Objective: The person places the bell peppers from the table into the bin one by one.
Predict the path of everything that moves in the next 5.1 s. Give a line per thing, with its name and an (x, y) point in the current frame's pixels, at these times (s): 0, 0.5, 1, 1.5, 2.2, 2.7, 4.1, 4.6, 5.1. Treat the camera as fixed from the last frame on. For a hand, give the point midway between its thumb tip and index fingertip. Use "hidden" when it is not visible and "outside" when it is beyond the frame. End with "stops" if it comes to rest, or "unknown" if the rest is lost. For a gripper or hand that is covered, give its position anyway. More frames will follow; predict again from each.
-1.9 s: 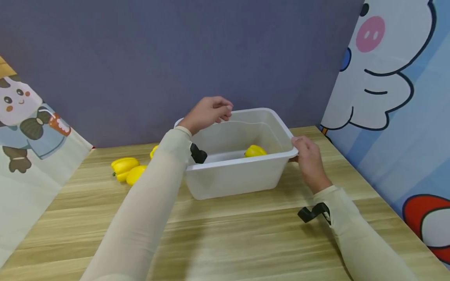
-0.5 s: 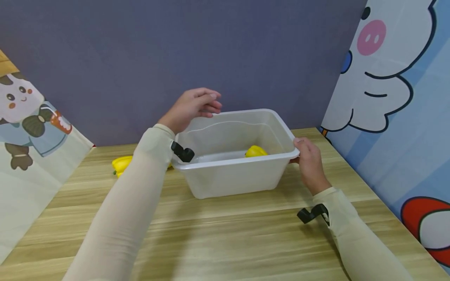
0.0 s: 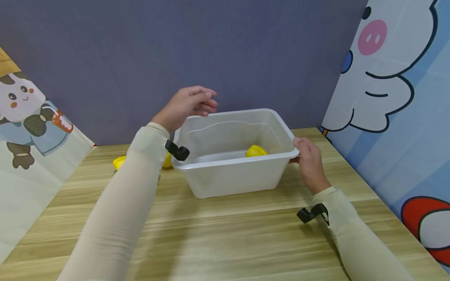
left hand: (215, 94) (209, 94) (201, 95) (189, 100) (186, 111) (180, 118) (170, 140) (162, 144) (161, 146)

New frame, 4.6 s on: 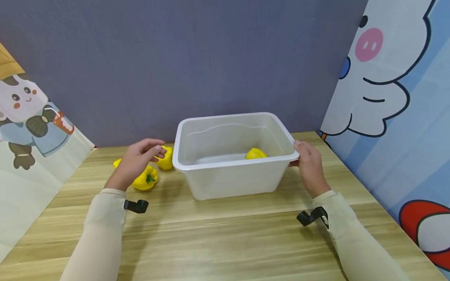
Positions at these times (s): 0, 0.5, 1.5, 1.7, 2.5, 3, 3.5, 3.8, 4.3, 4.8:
left hand: (163, 145) (162, 148) (155, 151) (151, 149) (145, 154) (141, 157) (142, 162) (143, 163) (146, 164) (148, 165)

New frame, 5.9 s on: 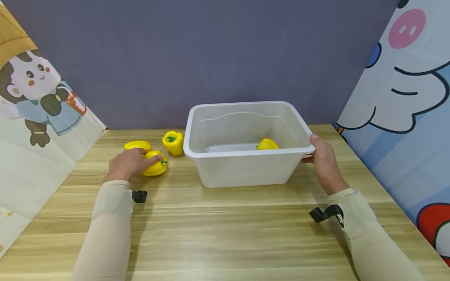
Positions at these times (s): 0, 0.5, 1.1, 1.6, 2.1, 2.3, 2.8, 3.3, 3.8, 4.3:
yellow bell pepper: (155, 163) (157, 163) (158, 163) (161, 163) (162, 164) (163, 164) (164, 163) (164, 163) (165, 162) (168, 160)
left hand: (153, 154) (156, 154) (157, 154) (161, 155) (160, 155) (160, 156) (163, 156) (164, 156) (164, 155) (169, 153)

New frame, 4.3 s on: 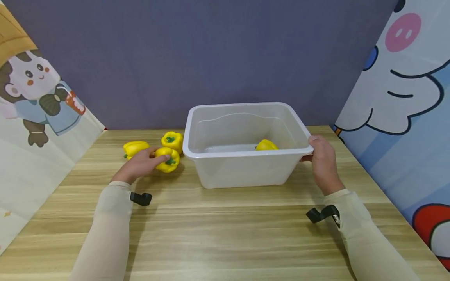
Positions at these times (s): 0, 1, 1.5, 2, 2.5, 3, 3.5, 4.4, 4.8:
yellow bell pepper: (167, 160) (168, 157) (169, 158) (170, 158) (170, 157) (170, 156) (170, 156) (168, 152) (168, 148)
left hand: (168, 153) (165, 150) (167, 151) (169, 152) (169, 151) (169, 151) (170, 150) (167, 146) (168, 142)

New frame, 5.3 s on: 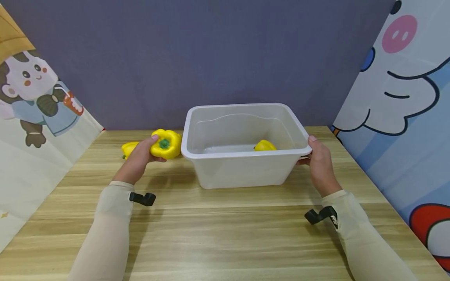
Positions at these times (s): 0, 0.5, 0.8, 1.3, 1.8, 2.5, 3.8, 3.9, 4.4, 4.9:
yellow bell pepper: (165, 144) (161, 139) (161, 139) (163, 136) (164, 133) (166, 131) (180, 114) (181, 113) (182, 110) (188, 102)
left hand: (163, 139) (160, 131) (160, 129) (161, 127) (160, 124) (162, 122) (178, 103) (179, 103) (181, 98) (186, 90)

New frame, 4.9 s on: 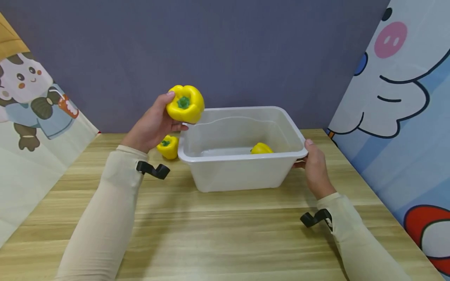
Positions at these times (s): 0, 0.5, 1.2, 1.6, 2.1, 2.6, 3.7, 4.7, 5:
yellow bell pepper: (185, 105) (191, 108) (202, 111) (208, 114) (218, 116) (222, 114) (232, 110) (236, 111) (238, 112)
left hand: (183, 93) (190, 97) (203, 105) (208, 108) (219, 110) (223, 109) (233, 104) (239, 105) (240, 106)

